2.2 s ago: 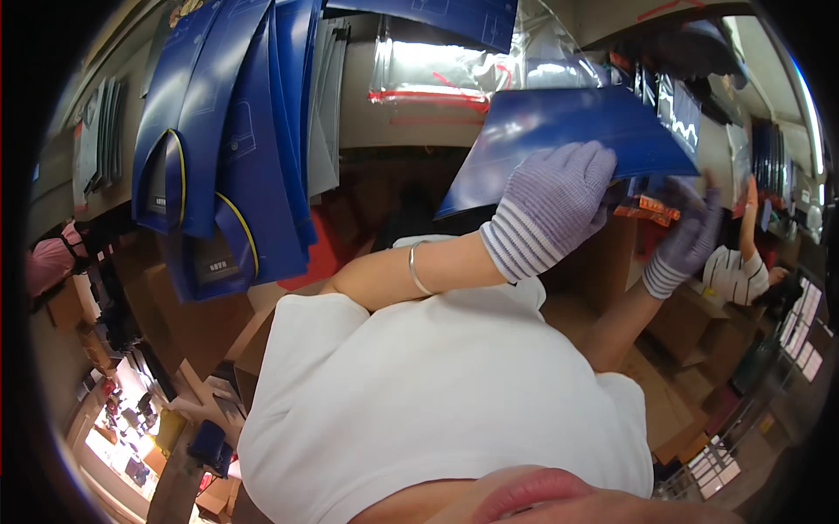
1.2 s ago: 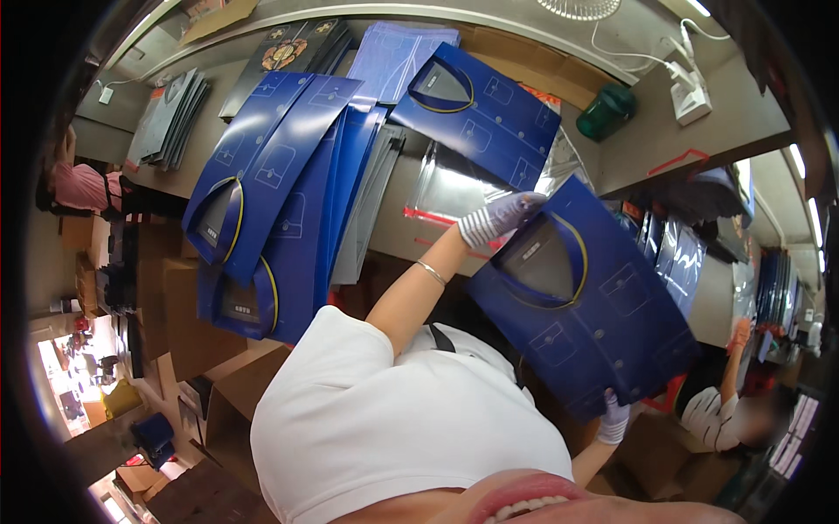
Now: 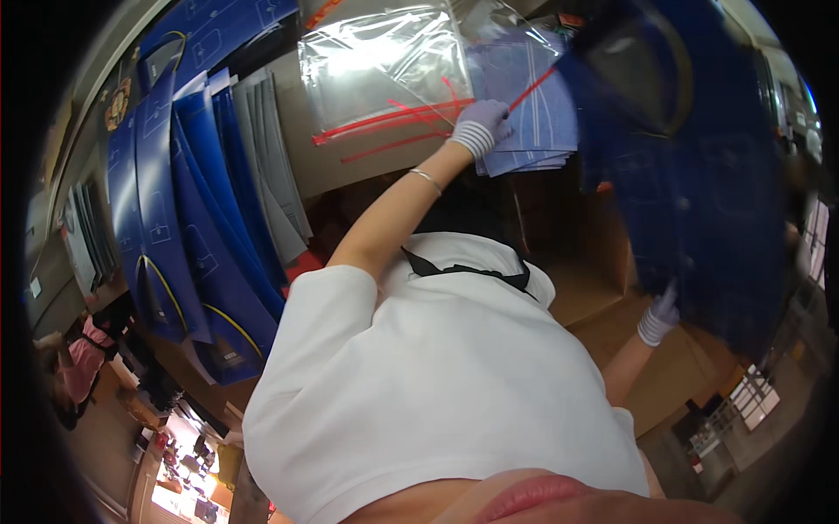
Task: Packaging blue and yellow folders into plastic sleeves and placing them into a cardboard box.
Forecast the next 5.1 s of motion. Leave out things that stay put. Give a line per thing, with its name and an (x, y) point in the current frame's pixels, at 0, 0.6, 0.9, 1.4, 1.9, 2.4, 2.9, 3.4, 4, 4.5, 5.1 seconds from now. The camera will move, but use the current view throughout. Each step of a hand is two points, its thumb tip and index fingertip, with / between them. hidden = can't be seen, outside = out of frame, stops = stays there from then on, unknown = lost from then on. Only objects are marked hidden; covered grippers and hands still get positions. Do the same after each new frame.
dark blue shirt-print folder with yellow collar: (688, 177) (617, 200) (574, 167) (661, 190) (564, 171) (582, 219) (546, 194) (549, 176) (549, 163) (461, 147) (460, 143)
clear plastic sleeve with red strip: (439, 59) (449, 59) (433, 56) (451, 64) (435, 59) (459, 65) (462, 81) (450, 87) (472, 91) (437, 70) (433, 76)
left hand: (508, 125)/(502, 116) (465, 82)/(460, 87) (442, 46)/(438, 51) (471, 89)/(468, 87) (437, 40)/(434, 39) (429, 83)/(421, 81) (458, 139)/(419, 136) (406, 157)/(401, 156) (458, 169)/(452, 165) (385, 111)/(374, 117) (372, 125)/(370, 120)
right hand: (668, 276)/(686, 267) (619, 280)/(628, 271) (584, 243)/(595, 237) (656, 268)/(662, 258) (584, 246)/(596, 239) (655, 274)/(648, 263) (612, 236)/(607, 233) (606, 236)/(600, 228) (586, 232)/(583, 221) (528, 165)/(524, 173) (512, 75)/(510, 73)

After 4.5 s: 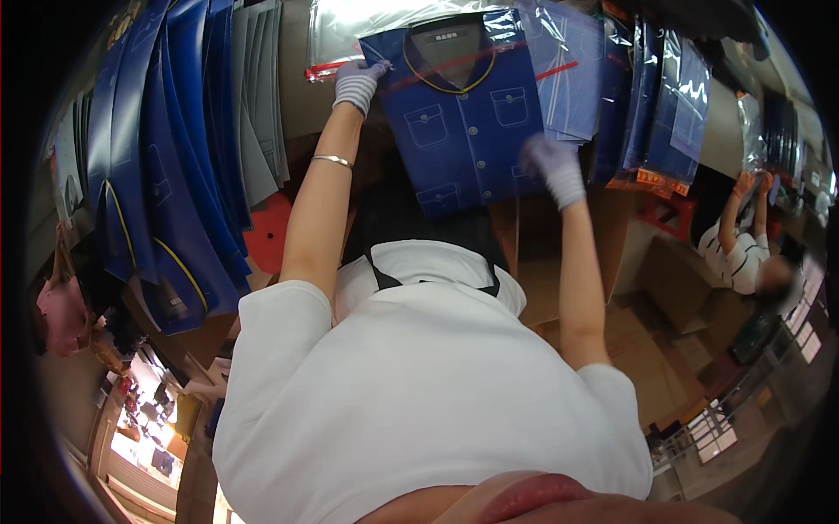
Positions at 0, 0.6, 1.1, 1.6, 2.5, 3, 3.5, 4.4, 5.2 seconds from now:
dark blue shirt-print folder with yellow collar: (461, 115) (460, 111) (450, 117) (441, 120) (544, 99) (431, 26) (431, 26) (450, 22) (441, 35)
clear plastic sleeve with red strip: (452, 33) (447, 37) (445, 54) (435, 75) (547, 107) (438, 30) (438, 30) (457, 26) (448, 38)
light blue trouser-print sheet: (566, 72) (566, 72) (566, 72) (566, 72) (566, 72) (566, 72) (566, 72) (566, 92) (592, 191)
left hand: (386, 63)/(374, 69) (370, 73)/(368, 69) (378, 119)/(377, 120) (361, 117)/(362, 115) (342, 144)/(346, 143) (373, 228)/(363, 231) (446, 130)/(447, 126) (439, 102)/(436, 92) (453, 86)/(452, 85)
right hand: (530, 145)/(524, 153) (531, 51)/(529, 49) (536, 64)/(542, 57) (516, 87)/(521, 82) (621, 215)/(634, 186) (543, 126)/(536, 123) (570, 169)/(556, 157) (572, 139)/(604, 148) (611, 267)/(614, 260)

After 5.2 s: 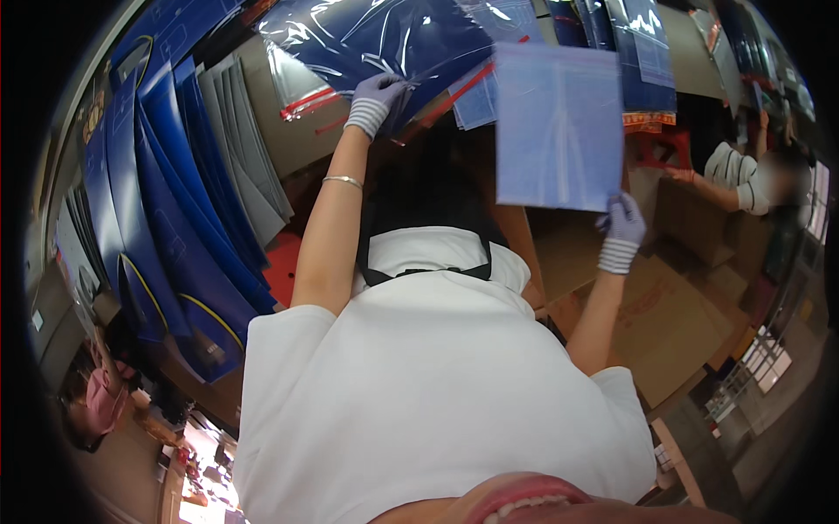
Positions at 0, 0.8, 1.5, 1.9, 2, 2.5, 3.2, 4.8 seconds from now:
dark blue shirt-print folder with yellow collar: (374, 46) (359, 52) (404, 77) (399, 93) (402, 98) (396, 112) (413, 94) (368, 45)
clear plastic sleeve with red strip: (380, 46) (372, 47) (404, 77) (398, 94) (401, 98) (397, 111) (412, 94) (372, 43)
light blue trouser-print sheet: (558, 127) (450, 143) (410, 51) (385, 80) (391, 81) (397, 79) (404, 77) (362, 12)
left hand: (403, 86)/(403, 86) (402, 85)/(398, 80) (409, 102)/(408, 96) (351, 169)/(361, 171) (356, 169)/(369, 169) (352, 166)/(358, 163) (353, 162)/(349, 163) (287, 168)/(301, 146)
right hand: (611, 196)/(611, 188) (524, 190)/(520, 185) (490, 81)/(484, 67) (423, 153)/(418, 143) (400, 164)/(395, 152) (429, 143)/(431, 136) (468, 202)/(459, 194) (412, 25)/(416, 15)

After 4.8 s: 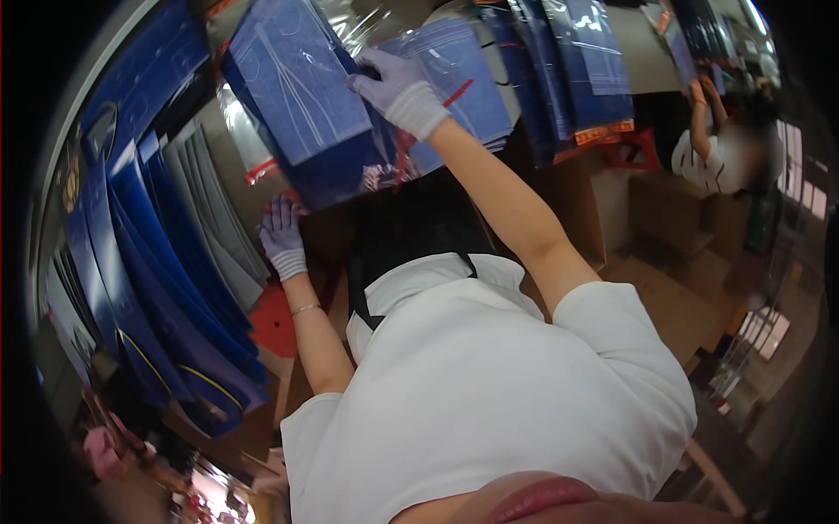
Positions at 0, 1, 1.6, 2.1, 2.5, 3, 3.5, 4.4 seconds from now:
dark blue shirt-print folder with yellow collar: (315, 105) (598, 77) (598, 77) (600, 69) (613, 57) (611, 64) stops
clear plastic sleeve with red strip: (319, 102) (598, 77) (598, 77) (600, 69) (613, 57) (611, 64) stops
light blue trouser-print sheet: (302, 79) hidden hidden (583, 38) (591, 32) (593, 48) (593, 48) hidden
dark blue shirt-print folder with yellow collar: (142, 85) (142, 85) (142, 85) (142, 85) (142, 85) (136, 87) (287, 59) (546, 163)
clear plastic sleeve with red strip: (246, 138) (246, 138) (246, 138) (246, 138) (246, 138) (246, 138) (246, 138) (303, 110)
left hand: (256, 225)/(268, 202) (378, 219)/(357, 189) (134, 331)/(120, 323) (401, 186)/(396, 157) (244, 83)/(249, 82) (189, 47)/(195, 47) (332, 130)/(347, 133) (315, 137)/(313, 131)
right hand: (353, 83)/(357, 69) (408, 177)/(394, 176) (513, 74)/(517, 55) (614, 81)/(619, 81) (586, 63)/(584, 61) (508, 177)/(504, 178) (387, 14)/(353, 34) (581, 225)/(606, 209)

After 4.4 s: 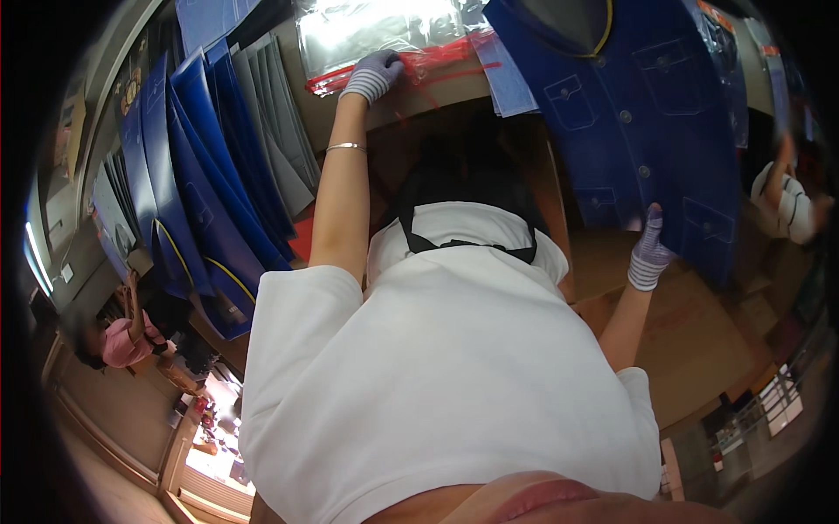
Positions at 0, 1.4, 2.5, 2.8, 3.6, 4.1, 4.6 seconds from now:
dark blue shirt-print folder with yellow collar: (629, 118) (641, 141) (645, 125) (519, 135) (506, 121) (528, 92) (527, 83)
clear plastic sleeve with red strip: (387, 33) (394, 34) (391, 30) (392, 30) (409, 21) (398, 8) (394, 16)
left hand: (396, 60)/(395, 55) (431, 52)/(434, 49) (408, 24)/(414, 28) (410, 30)/(412, 33) (390, 8)/(386, 4) (385, 30)/(385, 22) (396, 40)/(382, 33)
right hand: (653, 203)/(681, 196) (662, 231)/(677, 223) (701, 218)/(705, 202) (617, 159)/(614, 151) (590, 139)/(586, 138) (599, 142)/(602, 129) (595, 129)/(596, 117)

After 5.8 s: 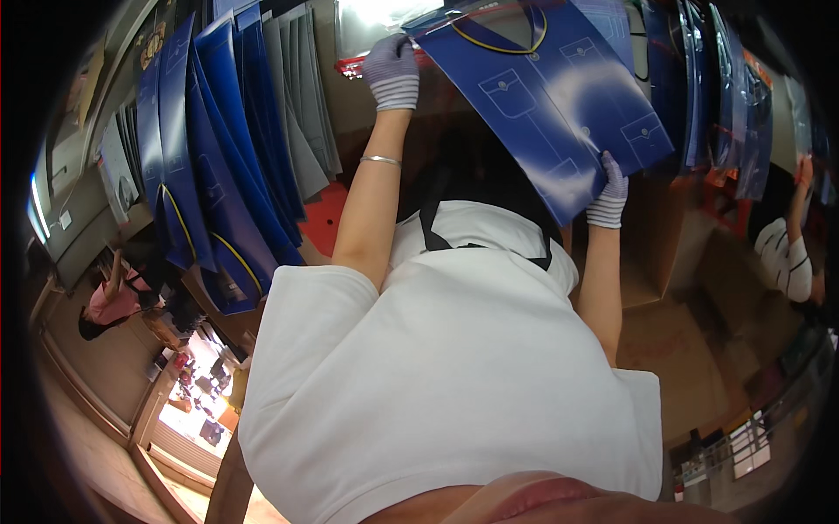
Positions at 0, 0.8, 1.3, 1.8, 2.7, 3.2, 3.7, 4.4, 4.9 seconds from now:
dark blue shirt-print folder with yellow collar: (548, 92) (535, 87) (504, 80) (486, 86) (442, 48) (450, 36) (442, 12) (457, 10) (478, 38)
clear plastic sleeve with red strip: (439, 16) (519, 15) (499, 43) (487, 90) (447, 53) (457, 41) (451, 13) (468, 8) (485, 41)
light blue trouser-print sheet: (610, 29) (610, 29) (610, 29) (610, 29) (610, 29) (590, 92) (602, 78) (679, 131) (646, 249)
left hand: (408, 41)/(405, 35) (446, 35)/(449, 34) (430, 93)/(426, 96) (430, 204)/(427, 201) (433, 157)/(435, 153) (459, 84)/(457, 77) (453, 83)/(451, 80) (466, 72)/(466, 75) (531, 56)/(528, 53)
right hand: (605, 154)/(602, 150) (591, 4)/(597, 1) (585, 84)/(587, 84) (563, 198)/(558, 197) (552, 134)/(545, 134) (630, 117)/(640, 115) (616, 114)/(621, 111) (676, 187)/(675, 179) (654, 283)/(651, 278)

